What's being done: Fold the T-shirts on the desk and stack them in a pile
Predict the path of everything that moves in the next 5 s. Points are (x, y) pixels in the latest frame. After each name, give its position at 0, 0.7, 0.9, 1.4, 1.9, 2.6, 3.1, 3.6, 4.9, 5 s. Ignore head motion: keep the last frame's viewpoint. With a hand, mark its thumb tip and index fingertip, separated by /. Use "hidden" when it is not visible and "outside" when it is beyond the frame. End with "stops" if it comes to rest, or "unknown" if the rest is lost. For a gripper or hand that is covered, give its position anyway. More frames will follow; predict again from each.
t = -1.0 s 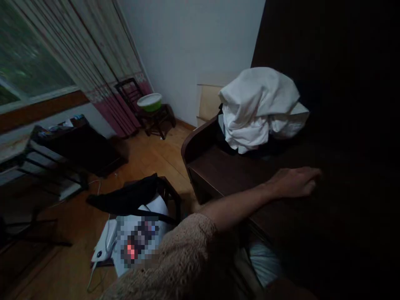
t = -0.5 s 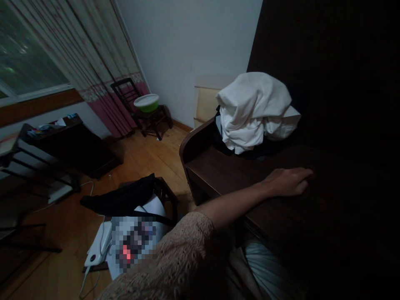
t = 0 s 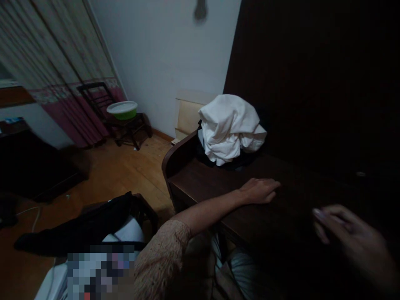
white T-shirt: (229, 129) (229, 129) (229, 129) (229, 129) (229, 129) (229, 129) (229, 129) (227, 130) (267, 158) (262, 168)
left hand: (274, 192)/(279, 190) (259, 188)/(262, 181) (258, 190)/(260, 181) (259, 190)/(262, 182) (259, 190)/(261, 182) (259, 190)/(261, 182) (259, 176)/(266, 171) (246, 121)/(239, 102) (354, 142)/(345, 151) (333, 154)/(330, 163)

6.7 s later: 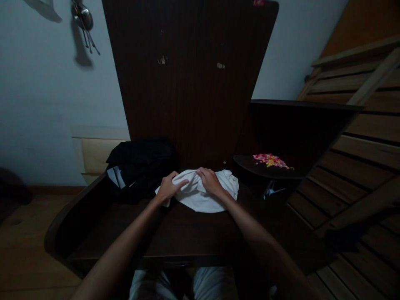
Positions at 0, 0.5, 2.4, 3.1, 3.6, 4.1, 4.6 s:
white T-shirt: (201, 192) (199, 181) (191, 194) (201, 193) (199, 191) (197, 198) (198, 194)
left hand: (186, 181)/(180, 182) (179, 151)/(178, 151) (179, 177)/(178, 177) unknown
right hand: (197, 171)/(195, 176) (197, 155)/(202, 153) (197, 208)/(200, 196) (238, 148)/(235, 156) (223, 152)/(225, 157) (226, 183)/(222, 176) (227, 173)/(230, 174)

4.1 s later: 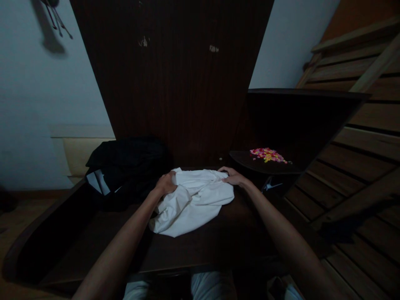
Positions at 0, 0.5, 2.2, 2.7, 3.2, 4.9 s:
white T-shirt: (193, 199) (193, 195) (189, 208) (200, 205) (210, 211) (207, 206)
left hand: (176, 187)/(177, 175) (175, 178)/(178, 172) (187, 189)/(185, 180) (179, 182)/(174, 178) unknown
right hand: (222, 181)/(218, 174) (224, 171)/(226, 171) (205, 195)/(206, 192) (232, 217)/(218, 202) (229, 207)/(219, 200) (185, 230)/(180, 206)

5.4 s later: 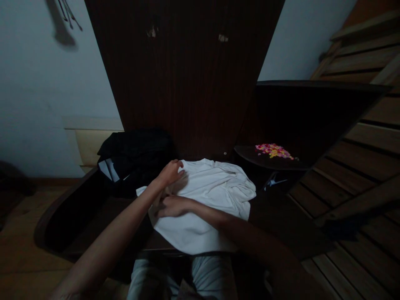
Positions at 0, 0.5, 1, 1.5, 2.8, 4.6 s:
white T-shirt: (201, 203) (200, 203) (195, 219) (197, 217) (194, 217) (190, 218)
left hand: (182, 171)/(182, 169) (193, 193)/(185, 172) (189, 176)/(181, 176) (191, 180)/(184, 169) (182, 178)/(177, 168) (159, 159)/(161, 157)
right hand: (155, 217)/(156, 212) (211, 194)/(209, 179) (205, 191)/(206, 181) (227, 166)/(228, 165) (202, 175)/(210, 167) (161, 188)/(164, 184)

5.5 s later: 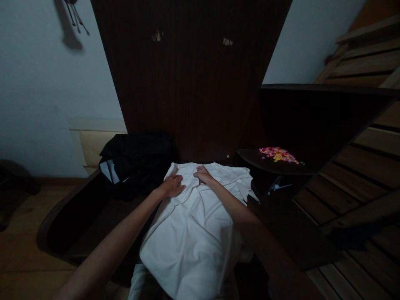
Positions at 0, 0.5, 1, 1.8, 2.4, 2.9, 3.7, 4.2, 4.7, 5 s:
white T-shirt: (197, 222) (204, 224) (206, 224) (205, 225) (202, 224) (201, 222) (200, 224) (198, 223) (192, 220) (191, 220)
left hand: (184, 186)/(183, 180) (194, 197)/(188, 179) (179, 178)/(179, 175) (185, 191)/(184, 177) (149, 191)/(156, 177) (135, 177)/(134, 180) (184, 186)/(186, 184) (184, 189)/(178, 178) (180, 189)/(179, 179) (214, 214)/(213, 196)
right hand: (193, 176)/(196, 170) (206, 180)/(206, 178) (198, 178)/(200, 183) (188, 180)/(187, 175) (185, 187)/(183, 180) (176, 189)/(180, 179) (180, 184)/(175, 177) (213, 180)/(216, 172) (211, 176)/(215, 170) (210, 175)/(214, 169)

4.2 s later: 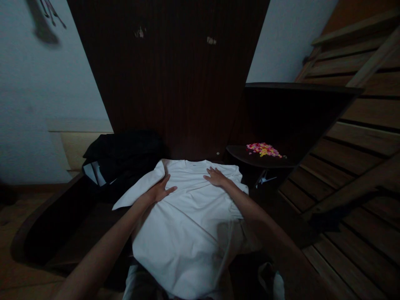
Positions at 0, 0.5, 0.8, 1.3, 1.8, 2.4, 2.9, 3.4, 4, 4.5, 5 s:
white T-shirt: (191, 220) (184, 218) (183, 218) (181, 219) (179, 218) (184, 217) (182, 217) (177, 219) (183, 214) stops
left hand: (175, 188)/(169, 177) (172, 188)/(171, 178) (205, 210)/(204, 193) (189, 244)/(199, 204) (185, 214)/(191, 193) (191, 188)/(186, 178) unknown
right hand: (204, 177)/(207, 170) (203, 173)/(206, 167) (201, 173)/(205, 167) (214, 183)/(212, 173) (217, 174)/(212, 170) (219, 178)/(216, 169) (226, 175)/(219, 164) (226, 174)/(224, 168) (232, 170)/(229, 169) (205, 175)/(205, 171) (207, 181)/(216, 170)

